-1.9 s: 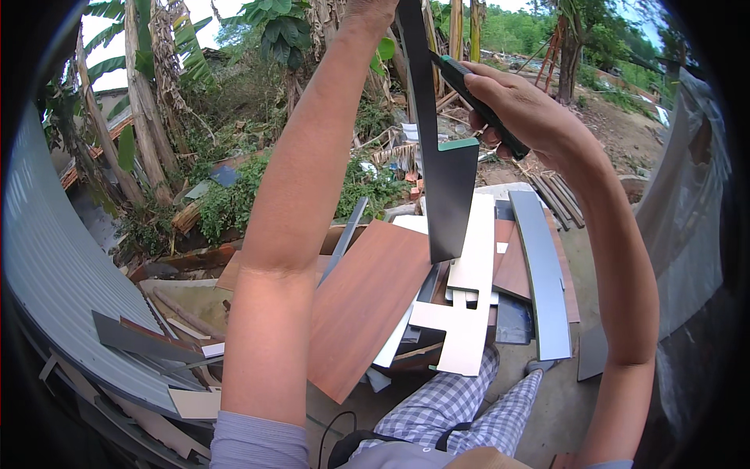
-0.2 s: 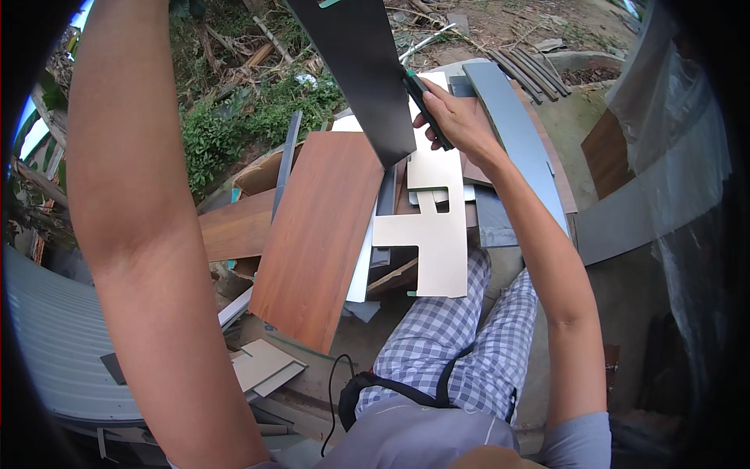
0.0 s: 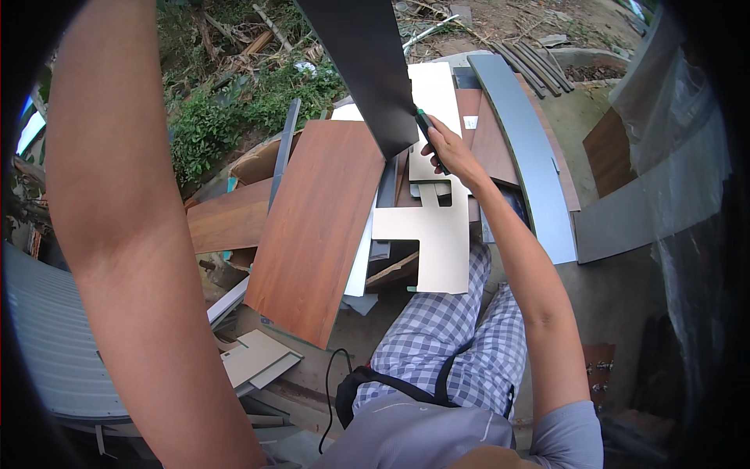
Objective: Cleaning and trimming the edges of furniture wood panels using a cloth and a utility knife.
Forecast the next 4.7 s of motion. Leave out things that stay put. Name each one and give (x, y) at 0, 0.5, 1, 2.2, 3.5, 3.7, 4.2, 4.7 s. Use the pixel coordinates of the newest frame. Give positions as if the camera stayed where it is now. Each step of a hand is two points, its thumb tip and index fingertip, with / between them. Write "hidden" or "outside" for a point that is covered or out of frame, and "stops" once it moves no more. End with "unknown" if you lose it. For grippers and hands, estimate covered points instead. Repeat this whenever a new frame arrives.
green and black utility knife: (429, 134) (432, 154) (453, 179) (514, 260) (506, 300) (497, 289) (405, 263) (429, 124)
dark grey notched panel: hidden hidden (250, 112) (325, 213) stops
cream notched panel with green edges: (439, 188) (439, 188) (439, 188) (439, 188) (391, 166) (308, 127) (320, 151) (283, 170)
right hand: (432, 130)/(425, 117) (433, 144)/(425, 146) (452, 170)/(447, 181) (518, 260)/(508, 265) (506, 307)/(499, 307) (501, 298)/(495, 285) (441, 319)/(452, 212) (443, 146)/(434, 114)

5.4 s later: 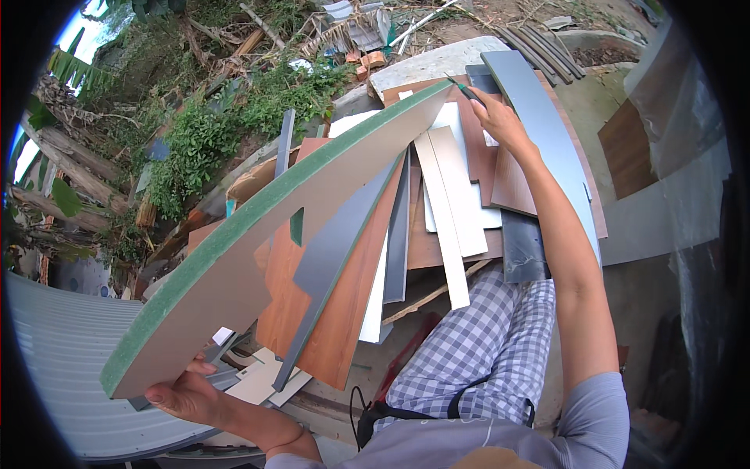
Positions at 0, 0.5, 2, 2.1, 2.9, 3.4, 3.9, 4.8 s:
green and black utility knife: (470, 95) (485, 97) (393, 360) (362, 416) (387, 427) hidden (595, 181) (416, 335)
cream notched panel with green edges: (275, 223) (263, 222) (320, 283) (326, 288) (355, 309) (360, 302) (359, 309) (351, 301)
left hand: (147, 393)/(161, 351) (159, 377)/(172, 337) (242, 406)/(222, 368) (254, 413)/(237, 375) (297, 448)/(261, 410) (290, 453)/(256, 413) (284, 444)/(252, 409) (275, 439)/(245, 402)
right hand: (472, 102)/(470, 87) (484, 105)/(487, 92) (409, 377)/(396, 359) (395, 426)/(364, 422) (469, 427)/(381, 443) unknown

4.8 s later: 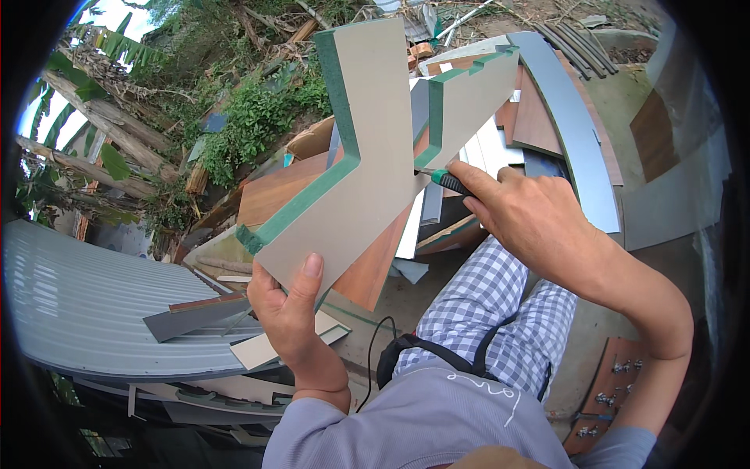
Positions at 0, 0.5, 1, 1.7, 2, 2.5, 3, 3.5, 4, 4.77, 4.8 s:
green and black utility knife: (448, 181) (455, 175) (481, 82) (496, 79) (503, 85) (495, 87) (498, 82) (507, 75) (524, 66) stops
cream notched panel with green edges: (398, 170) (399, 174) (397, 173) (400, 177) (397, 175) (396, 177) (394, 179) (388, 179) (379, 181) (372, 184) (373, 184)
left hand: (311, 257)/(293, 230) (315, 257)/(295, 226) (312, 255)/(291, 223) (304, 257)/(286, 228) (302, 255)/(286, 227) (302, 258)/(288, 232) (302, 257)/(288, 231) (293, 250)/(280, 227) (277, 260)/(271, 237) stops
right hand: (481, 202)/(471, 166) (485, 195)/(459, 159) (529, 103)/(474, 71) (521, 92)/(504, 75) (522, 81)/(506, 70) (510, 92)/(500, 78) (522, 98)/(511, 73) (523, 81)/(511, 68) (535, 74)/(527, 61) stops

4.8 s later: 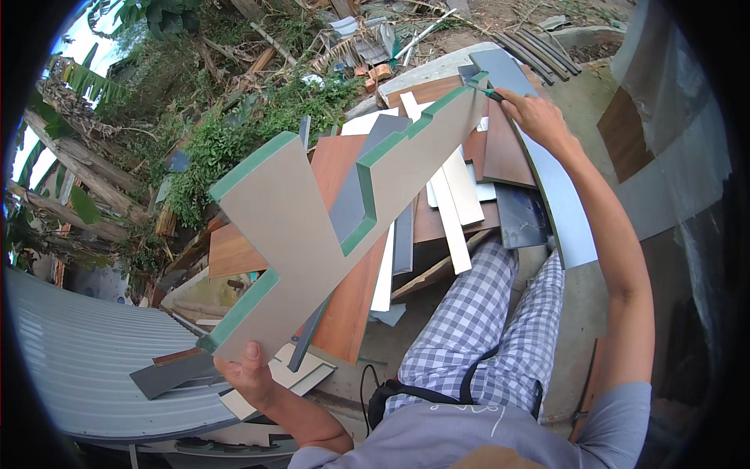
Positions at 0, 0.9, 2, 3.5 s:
green and black utility knife: (493, 95) (507, 87) (411, 206) (515, 300)
cream notched panel with green edges: (336, 253) (332, 254) (359, 237) (364, 226)
left hand: (247, 347)/(236, 319) (233, 338)/(223, 311) (283, 338)/(290, 325) (462, 275)/(452, 267)
right hand: (504, 103)/(498, 89) (515, 94)/(511, 82) (408, 208)/(401, 207) (520, 302)/(507, 292)

